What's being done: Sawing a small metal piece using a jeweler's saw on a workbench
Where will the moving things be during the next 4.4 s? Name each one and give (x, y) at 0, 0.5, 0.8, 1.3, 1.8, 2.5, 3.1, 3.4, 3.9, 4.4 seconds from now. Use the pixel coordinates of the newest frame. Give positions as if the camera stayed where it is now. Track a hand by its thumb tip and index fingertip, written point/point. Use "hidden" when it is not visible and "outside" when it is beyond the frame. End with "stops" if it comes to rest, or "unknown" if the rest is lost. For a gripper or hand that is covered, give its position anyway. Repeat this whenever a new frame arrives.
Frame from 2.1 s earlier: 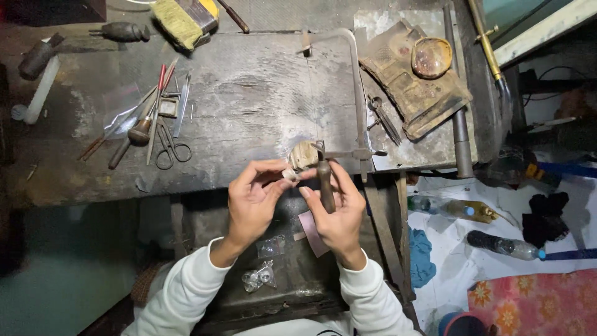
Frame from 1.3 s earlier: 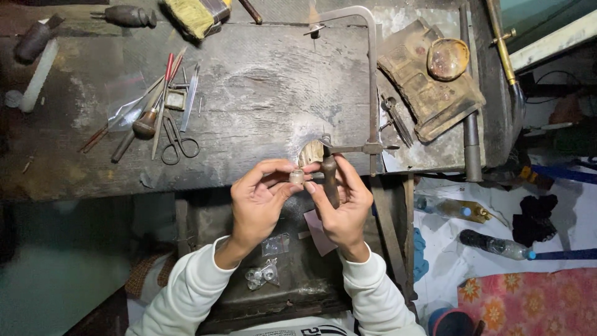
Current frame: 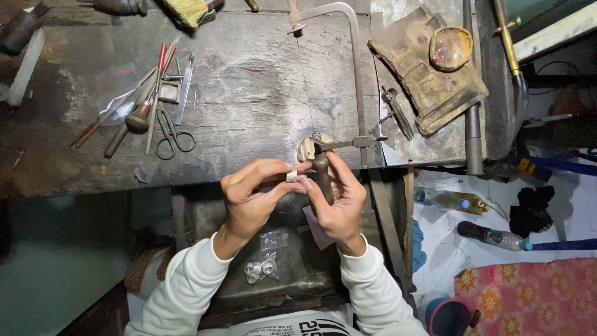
jeweler's saw: (360, 105) (356, 106) (355, 106) (361, 107) (383, 134) (374, 158) (369, 163) (374, 164) (370, 164) (336, 177)
small silver ring: (291, 175) (292, 178) (295, 177) (294, 174) (280, 162) stops
white wax candle: (26, 67) (26, 67) (26, 67) (26, 67) (26, 67) (26, 67) (26, 67) (30, 58) (27, 61) (211, 162)
left hand: (301, 183)/(290, 169) (306, 187)/(293, 168) (303, 187)/(293, 168) (302, 184)/(296, 168) (284, 167)/(287, 155) (271, 207)/(272, 193) (104, 115)/(86, 100) (68, 75)/(41, 54) (44, 87)/(19, 74) (203, 184)/(206, 182)
right hand: (313, 182)/(327, 155) (306, 183)/(321, 153) (307, 183)/(321, 153) (313, 181)/(328, 154) (328, 199)/(350, 171) (339, 214)/(359, 182) (334, 224)/(357, 190) (327, 226)/(361, 192) (328, 224)/(357, 193) (325, 233)/(334, 215)

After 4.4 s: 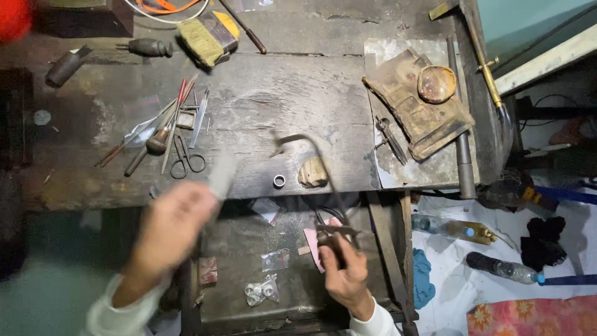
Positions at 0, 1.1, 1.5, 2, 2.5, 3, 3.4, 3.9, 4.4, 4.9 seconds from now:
jeweler's saw: (334, 198) (364, 198) (371, 191) (381, 189) (380, 187) (424, 193) (416, 188) (382, 176) (320, 181) (306, 184)
small silver ring: (279, 181) (279, 181) (294, 197) (289, 265) hidden hidden hidden (291, 168) (297, 166) (296, 167)
white wax candle: (218, 182) (89, 127) stops
left hand: (210, 202)/(213, 201) (199, 176)/(209, 164) (285, 177)/(297, 170) (287, 265)/(297, 244) (322, 295)/(319, 292) (363, 290)/(374, 282) (369, 286)/(375, 284) (294, 172)/(293, 163) (298, 168)/(296, 162) (296, 167)/(294, 166)
right hand: (323, 252)/(332, 234) (342, 245)/(354, 224) (345, 243)/(357, 220) (350, 242)/(364, 222) (350, 239)/(366, 216) (379, 235)/(398, 214) (375, 235)/(395, 212) (341, 235)/(363, 199) (321, 226)/(321, 209) (315, 225)/(315, 206)

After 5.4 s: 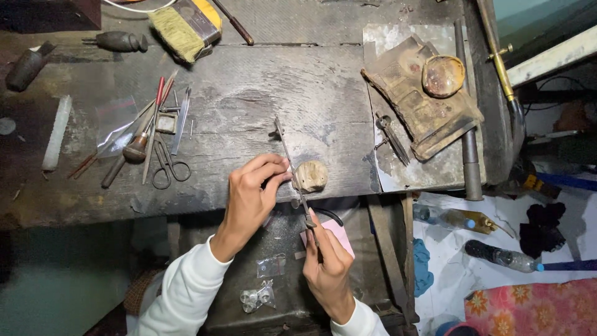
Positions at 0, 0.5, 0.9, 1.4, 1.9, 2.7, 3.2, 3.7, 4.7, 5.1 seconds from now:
jeweler's saw: (299, 189) (301, 196) (304, 202) (296, 177) (305, 203) (301, 191) (304, 196) (296, 180) (301, 193) (308, 205)
right hand: (309, 235)/(312, 214) (309, 244)/(314, 218) (318, 255)/(318, 232) (307, 227)/(310, 202) (313, 250)/(316, 226) (312, 237)/(312, 216) (316, 248)/(317, 227) (309, 234)/(312, 207) (312, 245)/(315, 216) (323, 259)/(324, 231)

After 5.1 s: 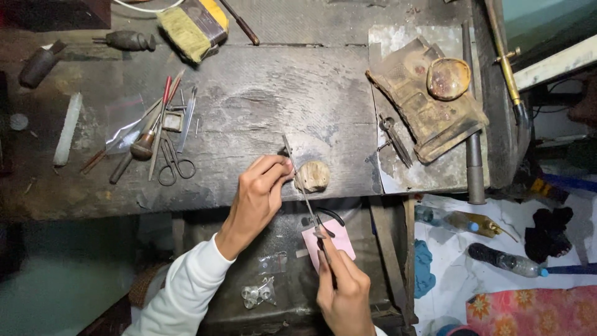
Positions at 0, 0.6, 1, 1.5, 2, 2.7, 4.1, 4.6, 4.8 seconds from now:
jeweler's saw: (308, 204) (305, 201) (308, 200) (302, 190) (306, 193) (304, 199) (310, 200) (299, 185) (298, 184)
right hand: (322, 258)/(323, 230) (321, 257)/(320, 227) (320, 250)/(319, 226) (311, 240)/(315, 215) (319, 243)/(319, 221) (317, 251)/(315, 230) (321, 254)/(321, 237) (313, 234)/(314, 211) (311, 233)/(311, 212)

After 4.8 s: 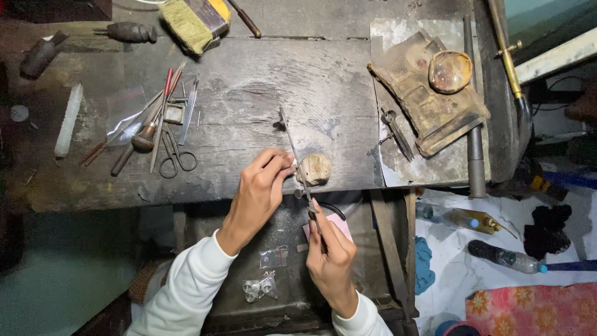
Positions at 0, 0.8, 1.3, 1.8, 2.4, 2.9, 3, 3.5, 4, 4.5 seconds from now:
jeweler's saw: (301, 177) (306, 195) (298, 171) (309, 199) (305, 190) (316, 182) (315, 181) (316, 179) (317, 194) (313, 171)
left hand: (289, 166)/(290, 169) (283, 166)/(284, 176) (285, 166)/(287, 171) (284, 167)/(286, 174) (286, 168)/(288, 174) (294, 172)/(298, 168) (295, 174)/(297, 169) (297, 175)/(299, 170) (298, 171)/(296, 176) (300, 170)/(294, 179)
right hand: (314, 226)/(314, 205) (321, 245)/(320, 219) (311, 219)/(312, 194) (322, 249)/(322, 226) (315, 238)/(316, 214) (318, 234)/(319, 218) (317, 231)/(316, 216) (311, 228)/(311, 210) (315, 246)/(316, 226) (309, 222)/(311, 199)

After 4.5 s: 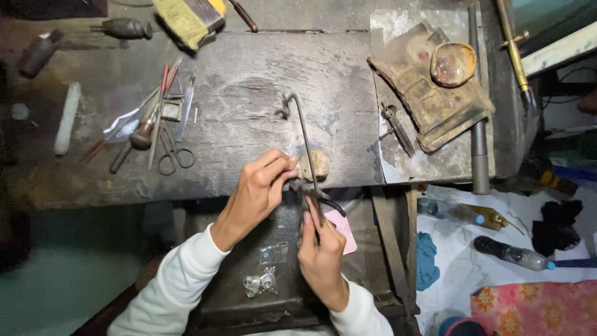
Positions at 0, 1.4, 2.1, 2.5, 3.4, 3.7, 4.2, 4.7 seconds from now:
jeweler's saw: (311, 168) (311, 189) (319, 183) (317, 186) (312, 177) (312, 172) (320, 198) (312, 186)
right hand: (306, 219)/(309, 197) (305, 241)/(308, 221) (312, 233)/(314, 214) (315, 239)/(315, 219) (312, 229)/(313, 209) (309, 224)/(310, 202) (317, 250)/(318, 230) (307, 236)/(310, 216)

